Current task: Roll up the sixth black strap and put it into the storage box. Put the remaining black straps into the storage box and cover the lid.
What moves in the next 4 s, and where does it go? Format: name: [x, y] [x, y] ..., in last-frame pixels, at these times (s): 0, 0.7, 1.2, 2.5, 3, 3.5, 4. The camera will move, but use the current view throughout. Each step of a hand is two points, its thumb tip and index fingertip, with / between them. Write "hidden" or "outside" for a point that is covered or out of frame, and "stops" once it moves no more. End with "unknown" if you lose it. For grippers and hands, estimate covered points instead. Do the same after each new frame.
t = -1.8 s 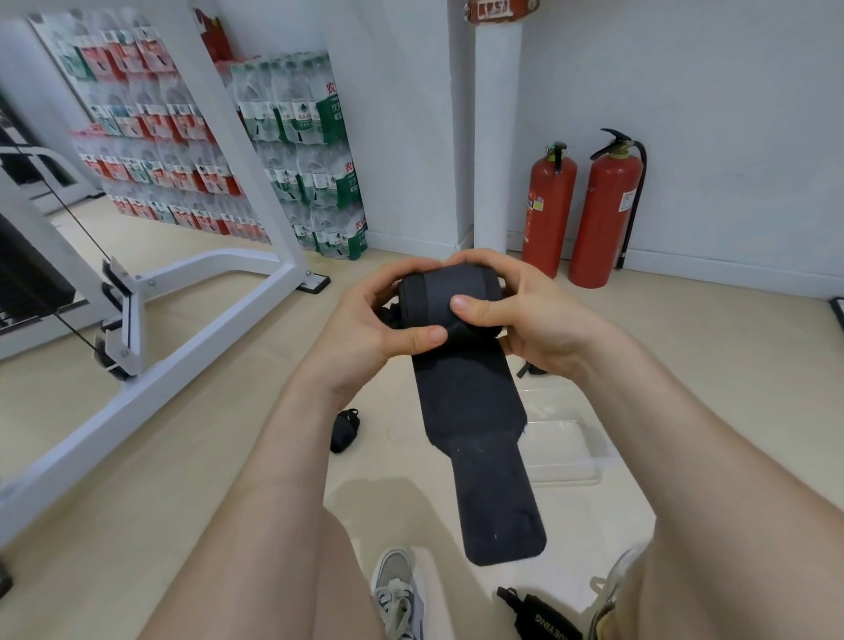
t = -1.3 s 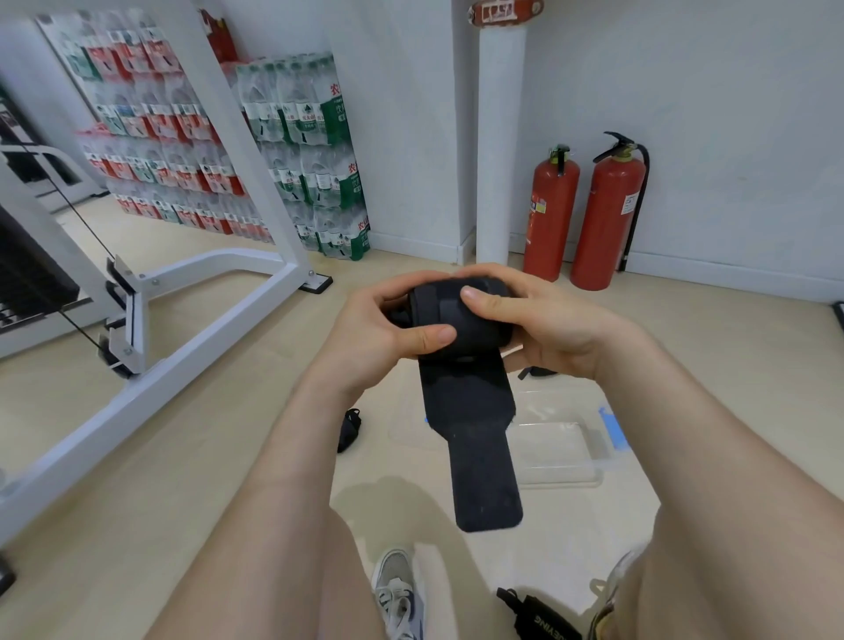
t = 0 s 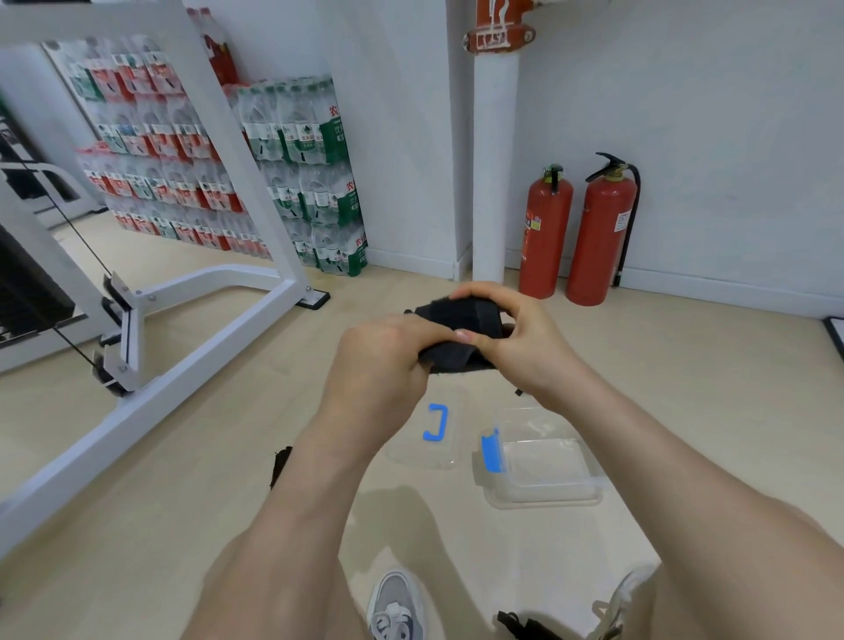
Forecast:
black wrist strap: [459, 333] [444, 345] [438, 344] [454, 360] [454, 397] [421, 515] [441, 525]
left hand: [426, 347]/[461, 333] [430, 327]/[425, 311] [436, 334]/[433, 312] [414, 342]/[419, 323] [426, 379]/[432, 376] [428, 485]/[440, 486] [427, 409]/[450, 400]
right hand: [455, 336]/[449, 302] [467, 345]/[430, 306] [443, 335]/[436, 295] [444, 395]/[443, 340] [467, 442]/[453, 384] [506, 461]/[490, 436] [520, 401]/[507, 387]

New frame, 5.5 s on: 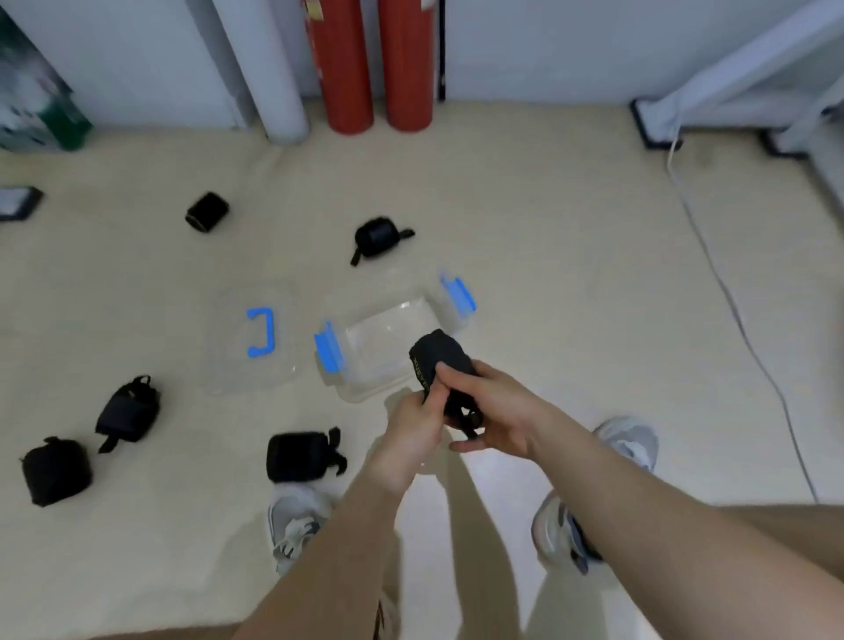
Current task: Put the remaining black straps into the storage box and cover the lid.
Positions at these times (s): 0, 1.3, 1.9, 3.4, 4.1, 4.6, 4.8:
black wrist strap: [444, 372] [415, 278] [425, 276] stops
black wrist strap: [377, 238] [377, 238] [377, 226] [429, 304] [439, 312] [428, 313] [424, 313]
left hand: [440, 362]/[456, 406] [417, 282]/[418, 269] [357, 221]/[360, 214] [434, 306]/[424, 288] [360, 275]/[376, 278] outside [110, 517]/[139, 487]
right hand: [435, 362]/[437, 371] [430, 284]/[421, 275] [379, 227]/[374, 201] [429, 308]/[427, 285] [433, 278]/[435, 282] [196, 421]/[167, 377] [267, 456]/[246, 397]

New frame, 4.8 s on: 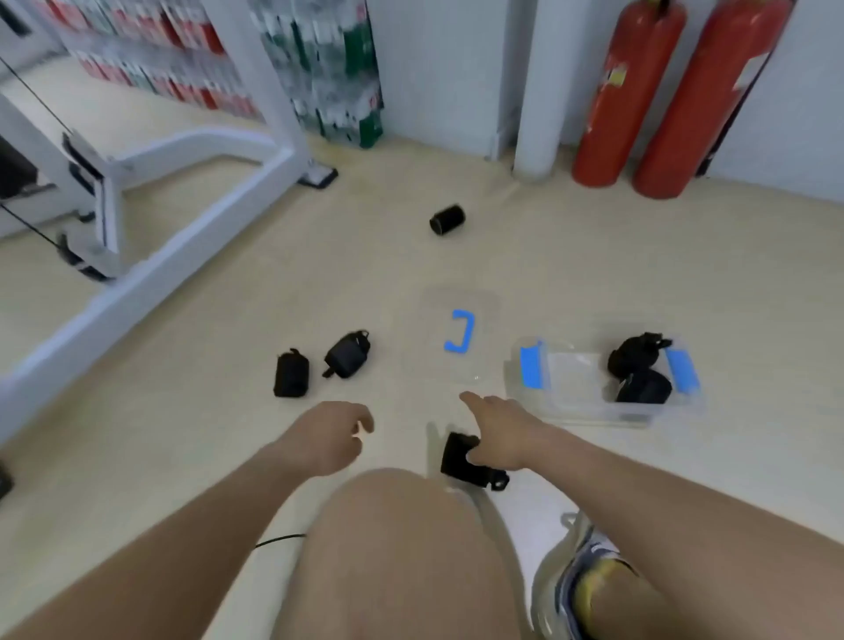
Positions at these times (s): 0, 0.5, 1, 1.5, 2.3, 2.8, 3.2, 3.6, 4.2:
black wrist strap: [466, 458] [466, 460] [554, 332] [591, 358] stops
black wrist strap: [347, 354] [347, 354] [347, 354] [347, 354] [347, 354] [355, 354] [411, 331] [510, 298] [589, 380]
left hand: [358, 441]/[375, 428] [453, 472]/[460, 441] [559, 348]/[546, 314] [599, 371]/[599, 350] [472, 343]/[488, 329] [362, 368]/[344, 348] [400, 313]/[421, 320] [498, 258]/[508, 281] [587, 366]/[583, 354]
right hand: [475, 454]/[466, 397] [461, 453]/[466, 442] [550, 339]/[556, 287] [595, 367]/[584, 332] [542, 317]/[543, 291] [422, 362]/[420, 360] [421, 306]/[420, 320] [510, 288]/[513, 283] [599, 389]/[595, 363]

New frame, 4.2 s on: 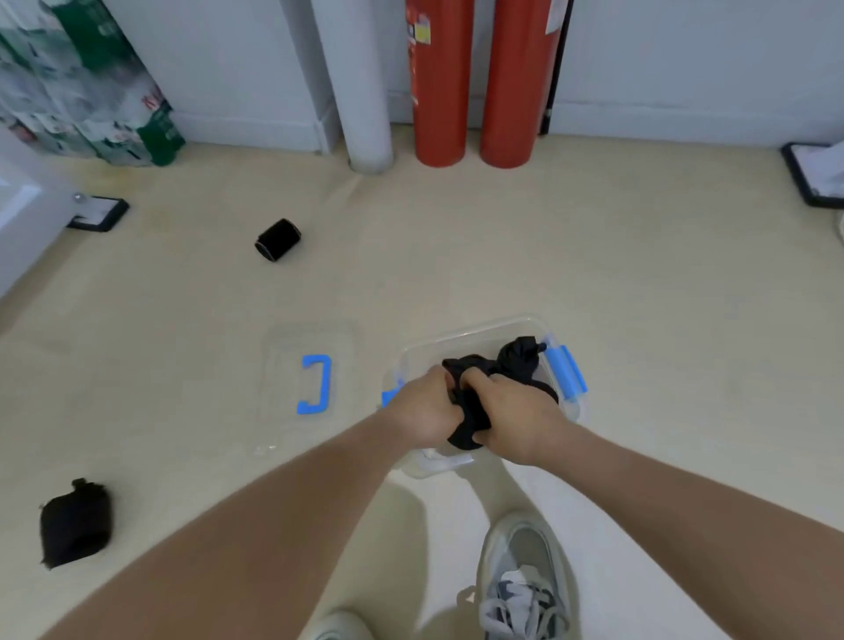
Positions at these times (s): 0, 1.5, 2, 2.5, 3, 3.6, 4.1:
black wrist strap: [468, 414] hidden hidden [487, 421] stops
black wrist strap: [75, 524] [75, 524] [70, 516] [77, 500] hidden [437, 390] [428, 383]
left hand: [455, 408]/[451, 387] outside [100, 536]/[84, 500] outside/[72, 525] unknown
right hand: [478, 430]/[468, 395] outside [130, 510]/[137, 520] [57, 446]/[71, 476] unknown

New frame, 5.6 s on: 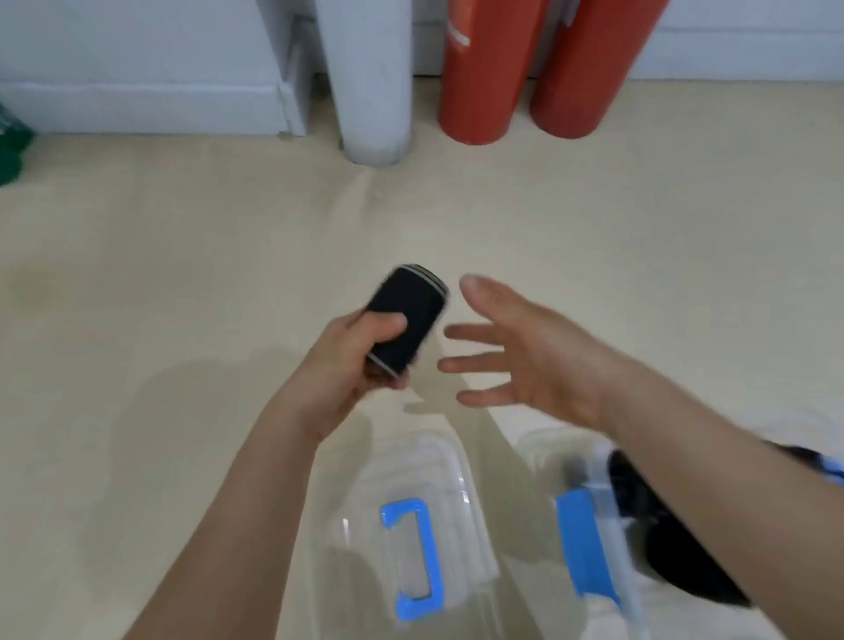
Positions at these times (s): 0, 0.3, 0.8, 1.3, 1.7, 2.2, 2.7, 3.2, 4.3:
black strap with pale edging: [405, 317] [697, 461] [705, 558] [670, 593] [670, 606] stops
clear lid with blue handle: [400, 548] [400, 548] [400, 548] [400, 548] [400, 548] [400, 568] [674, 556] [790, 522] [705, 477]
clear storage box with blue latches: [699, 528] [699, 528] [699, 528] [699, 528] [699, 528] [699, 528] [699, 528] [699, 528] [653, 484]
left hand: [421, 324]/[430, 338] [692, 421]/[668, 453] [687, 563]/[692, 533] [643, 625]/[641, 627] [511, 530]/[506, 483] [352, 589]/[301, 558] [487, 465]/[488, 423] [695, 492]/[700, 519] [609, 455]/[552, 425]
right hand: [460, 302]/[448, 298] [696, 433]/[662, 431] [697, 590]/[691, 519] [677, 581]/[673, 565] [690, 556]/[673, 557] [469, 624]/[490, 544] outside/[819, 393] outside outside/[840, 452]

